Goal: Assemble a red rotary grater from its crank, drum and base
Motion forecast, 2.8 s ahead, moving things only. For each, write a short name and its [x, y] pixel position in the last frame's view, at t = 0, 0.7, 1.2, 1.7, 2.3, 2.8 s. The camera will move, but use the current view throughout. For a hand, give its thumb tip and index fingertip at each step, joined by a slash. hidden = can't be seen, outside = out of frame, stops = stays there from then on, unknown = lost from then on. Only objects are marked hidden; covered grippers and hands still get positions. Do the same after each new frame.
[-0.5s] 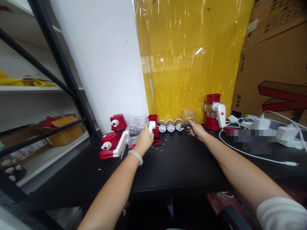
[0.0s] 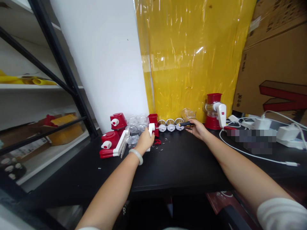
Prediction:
black and yellow screwdriver: [182, 125] [179, 123] [181, 124] [184, 121] [187, 128] [187, 131]
left hand: [153, 133]/[151, 131] [151, 132]/[150, 130] [152, 132]/[150, 129] [153, 127]/[151, 126] [153, 128]/[154, 126] [160, 138]/[159, 136]
right hand: [190, 123]/[189, 120] [187, 120]/[188, 121] [187, 119]/[188, 123] [194, 117]/[193, 120] [196, 119]/[195, 122] [194, 121]/[193, 124]

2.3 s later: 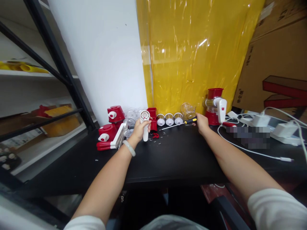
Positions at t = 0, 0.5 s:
white crank handle: [145, 124] [152, 127]
left hand: [151, 121]/[152, 119] [158, 132]/[157, 129]

